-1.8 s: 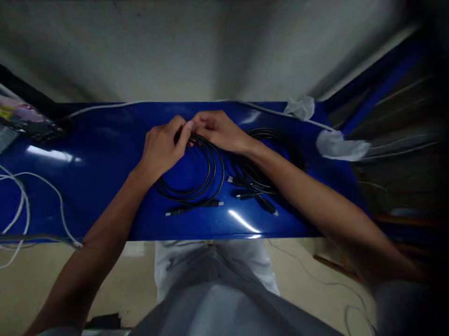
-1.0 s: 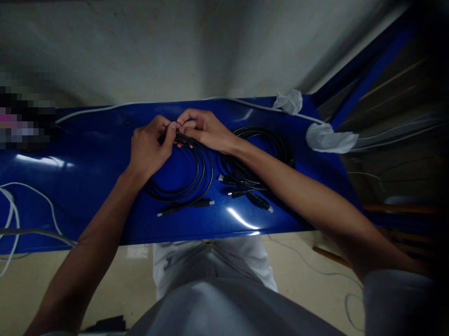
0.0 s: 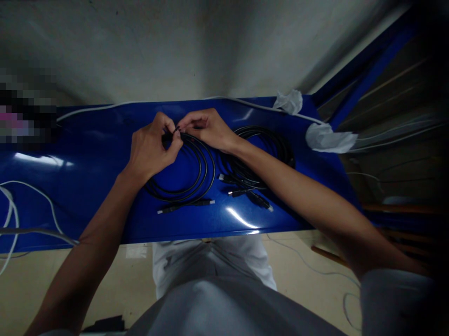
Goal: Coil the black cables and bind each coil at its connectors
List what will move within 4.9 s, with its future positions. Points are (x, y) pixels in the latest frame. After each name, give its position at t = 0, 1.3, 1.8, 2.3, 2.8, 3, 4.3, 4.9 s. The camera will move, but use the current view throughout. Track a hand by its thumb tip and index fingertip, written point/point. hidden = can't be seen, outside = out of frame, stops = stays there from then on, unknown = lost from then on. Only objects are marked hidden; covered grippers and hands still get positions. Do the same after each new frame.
coiled black cable: (180, 169) (178, 166) (177, 164) (178, 164) (178, 164) (178, 164) (177, 159) (179, 159)
left hand: (179, 133)/(174, 131) (177, 134)/(173, 133) (179, 129)/(171, 130) (179, 129)/(172, 131) (179, 130)/(172, 132) (180, 129)/(172, 134) (177, 124)/(171, 129) (180, 133)/(176, 130)
right hand: (176, 129)/(180, 129) (176, 143)/(182, 139) (176, 145)/(177, 131) (174, 142)/(178, 130) (174, 142)/(178, 132) (176, 143)/(178, 134) (173, 139)/(177, 128) (175, 139)/(175, 124)

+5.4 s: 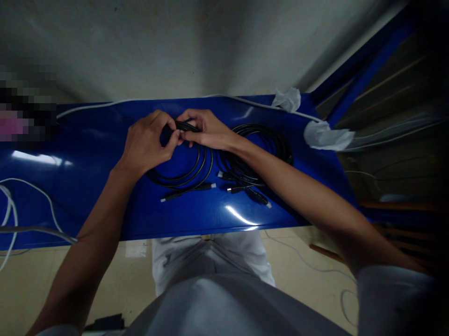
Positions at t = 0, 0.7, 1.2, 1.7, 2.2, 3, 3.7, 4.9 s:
left hand: (181, 133)/(176, 129) (184, 131)/(178, 124) (180, 131)/(184, 129) (182, 136)/(188, 126) (182, 133)/(186, 126) (176, 123)/(178, 121) (176, 121)/(178, 118) (182, 126)/(177, 121)
right hand: (173, 140)/(178, 127) (177, 140)/(178, 129) (175, 140)/(180, 133) (175, 135)/(176, 134) (170, 135)/(176, 135) (174, 119)/(181, 129) (174, 122)/(176, 129) (172, 136)/(179, 128)

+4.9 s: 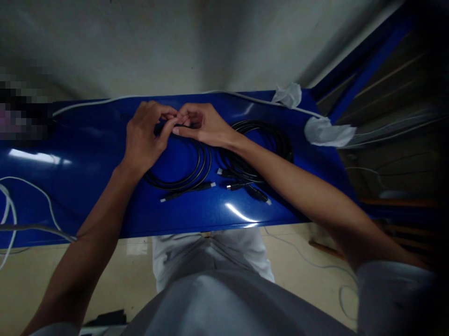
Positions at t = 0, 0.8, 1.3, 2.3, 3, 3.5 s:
right hand: (171, 133)/(178, 125) (171, 130)/(180, 125) (172, 130)/(180, 123) (173, 136)/(180, 121) (174, 131)/(175, 114) (174, 129)/(178, 122)

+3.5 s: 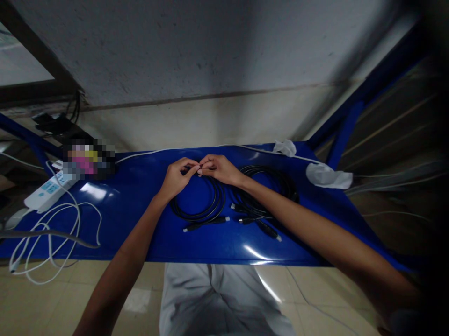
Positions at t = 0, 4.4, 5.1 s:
coiled black cable: (197, 196) (126, 198) (126, 198)
coiled black cable: (265, 194) (261, 192) (253, 177)
left hand: (200, 167)/(200, 167) (256, 171)/(255, 165) (244, 151)/(241, 146)

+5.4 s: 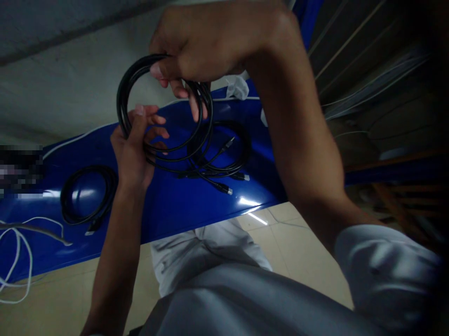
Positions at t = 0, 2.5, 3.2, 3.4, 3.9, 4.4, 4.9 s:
coiled black cable: (166, 112) (150, 162) (150, 168) (150, 167) (147, 171) (148, 172) (151, 173)
left hand: (141, 103)/(156, 108) (106, 147)/(101, 140) (112, 147)/(120, 141) (108, 147)/(117, 142) (105, 148)/(112, 143) (106, 150)/(109, 147) (102, 147)/(104, 144)
right hand: (158, 73)/(173, 92) (161, 192)/(169, 188) (168, 190)/(166, 191) (167, 191)/(164, 193) (160, 197)/(159, 201) (148, 150)/(144, 138) (155, 156)/(153, 148)

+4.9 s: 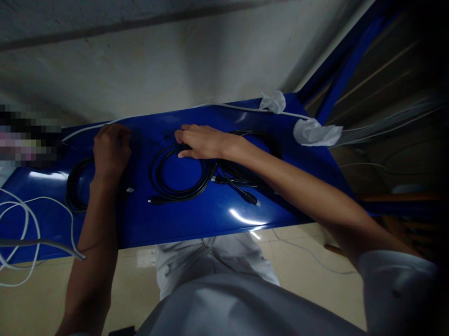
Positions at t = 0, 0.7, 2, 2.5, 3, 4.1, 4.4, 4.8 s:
thin black twist tie: hidden (154, 127) (168, 135) (167, 133) (170, 137) (179, 149) stops
left hand: (129, 136)/(131, 134) (159, 131)/(156, 125) (170, 134)/(167, 127) (175, 138)/(168, 138) (171, 136)/(167, 138) (181, 156)/(167, 150) (181, 155)/(169, 149) (178, 150)/(168, 144)

